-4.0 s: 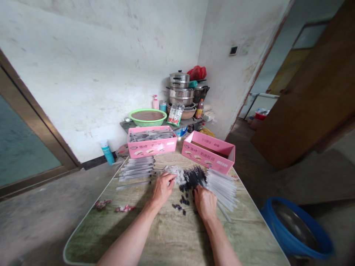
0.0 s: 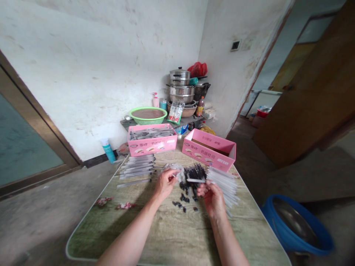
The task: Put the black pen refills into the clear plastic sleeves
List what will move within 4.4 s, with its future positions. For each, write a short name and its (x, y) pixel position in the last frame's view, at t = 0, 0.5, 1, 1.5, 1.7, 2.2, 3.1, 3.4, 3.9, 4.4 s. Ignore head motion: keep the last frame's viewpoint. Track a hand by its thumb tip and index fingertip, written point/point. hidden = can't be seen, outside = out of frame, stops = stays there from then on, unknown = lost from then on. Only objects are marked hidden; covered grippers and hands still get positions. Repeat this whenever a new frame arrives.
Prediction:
left hand: (177, 178)/(181, 173) (177, 179)/(178, 175) (181, 189)/(186, 185) (182, 179)/(183, 178) (183, 180)/(183, 178) (185, 181)/(184, 181) (184, 181)/(184, 181) (184, 180)/(183, 181) (184, 181)/(182, 185) (184, 181)/(181, 187)

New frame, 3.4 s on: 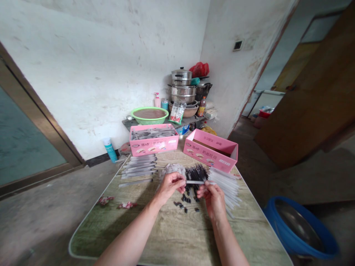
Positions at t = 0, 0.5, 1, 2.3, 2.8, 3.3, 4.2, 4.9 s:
clear plastic pen sleeve: (196, 182) (195, 182) (196, 182) (196, 183) (197, 184) (197, 184) (204, 187) (195, 179)
clear pen cap: hidden hidden hidden hidden hidden hidden (167, 169) (181, 174)
left hand: (186, 181)/(185, 181) (186, 181)/(183, 185) (186, 181)/(183, 187) (185, 179)/(183, 188) (188, 186)/(184, 187) (188, 187)/(185, 189) (171, 169)/(170, 168) (181, 179)/(184, 175)
right hand: (206, 182)/(206, 184) (206, 182)/(205, 184) (206, 182)/(205, 185) (206, 181)/(205, 186) (206, 181)/(205, 186) (207, 181)/(205, 187) (206, 182)/(205, 186) (198, 184)/(194, 187)

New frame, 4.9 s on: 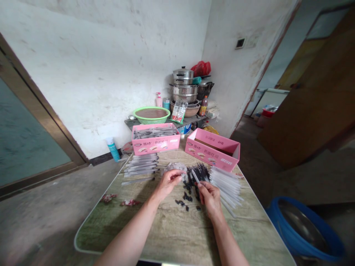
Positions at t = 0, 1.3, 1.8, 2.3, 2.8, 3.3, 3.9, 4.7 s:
clear plastic pen sleeve: (196, 178) (188, 185) (187, 184) (148, 158) (129, 159) (146, 157) hidden hidden
clear plastic pen sleeve: hidden hidden hidden hidden hidden hidden (237, 197) (213, 196)
left hand: (183, 177)/(186, 174) (183, 176)/(181, 175) (185, 176)/(182, 176) (149, 159)/(148, 158) (128, 163)/(127, 161) (146, 161)/(145, 157) (171, 171)/(174, 169) (182, 183)/(185, 184)
right hand: (199, 183)/(195, 186) (191, 190)/(190, 195) (193, 188)/(190, 196) (197, 184)/(193, 186) (201, 183)/(198, 188) (221, 182)/(218, 185) (216, 193)/(217, 196) (212, 182)/(212, 186)

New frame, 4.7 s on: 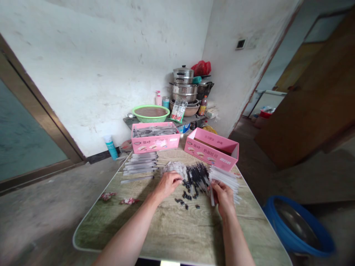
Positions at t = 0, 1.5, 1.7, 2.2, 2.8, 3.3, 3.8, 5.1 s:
clear plastic pen sleeve: (212, 194) (195, 186) (208, 195) (210, 183) (204, 184) (207, 180) (213, 180) (199, 181)
black pen refill: hidden (178, 170) (181, 172) (195, 186) hidden hidden hidden hidden
left hand: (181, 182)/(184, 182) (183, 173)/(183, 177) (183, 174)/(185, 176) (190, 191)/(194, 196) (186, 176)/(191, 181) (171, 164)/(178, 165) (183, 187)/(187, 187) (191, 181)/(189, 180)
right hand: (211, 181)/(211, 185) (190, 185)/(191, 193) (210, 177)/(199, 183) (222, 177)/(213, 182) (209, 177)/(201, 183) (214, 177)/(209, 180) (218, 177)/(215, 181) (208, 178)/(202, 181)

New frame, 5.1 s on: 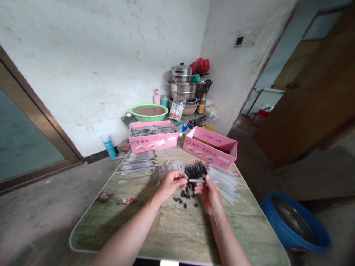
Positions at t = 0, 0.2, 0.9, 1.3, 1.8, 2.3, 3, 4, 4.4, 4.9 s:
clear plastic pen sleeve: (197, 180) (197, 180) (197, 180) (196, 180) (196, 180) (197, 180) (197, 181) (198, 193) (192, 199) (194, 174)
small black pen tip: (188, 180) (188, 180) (187, 179) (187, 179) (187, 179) (188, 180) (187, 181) (193, 211) (198, 215) hidden
left hand: (189, 180)/(187, 179) (189, 181)/(187, 179) (187, 176)/(186, 178) (188, 178)/(185, 184) (189, 180)/(186, 178) (189, 180)/(186, 179) (188, 178)/(185, 185) (190, 180)/(192, 181) (188, 179)/(187, 183) (171, 170)/(171, 170)
right hand: (206, 176)/(201, 180) (206, 177)/(200, 180) (205, 177)/(200, 180) (204, 177)/(199, 180) (205, 177)/(199, 180) (206, 177)/(200, 180) (206, 177)/(200, 180) (198, 180)/(196, 196) (191, 185)/(187, 199) (202, 179)/(201, 179)

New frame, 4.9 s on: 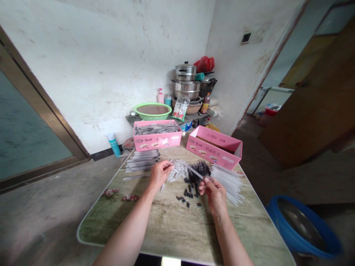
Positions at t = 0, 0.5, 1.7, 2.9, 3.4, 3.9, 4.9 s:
clear plastic pen sleeve: (197, 174) (199, 174) (192, 176) (162, 160) (129, 156) hidden hidden
left hand: (174, 168)/(174, 169) (173, 181)/(173, 182) (177, 168)/(175, 167) (166, 159)/(164, 159) (130, 158)/(130, 158) unknown
right hand: (205, 179)/(205, 179) (208, 178)/(207, 178) (203, 180)/(202, 178) (203, 179)/(200, 184) (203, 179)/(199, 183) (209, 178)/(206, 181) (223, 185)/(224, 184)

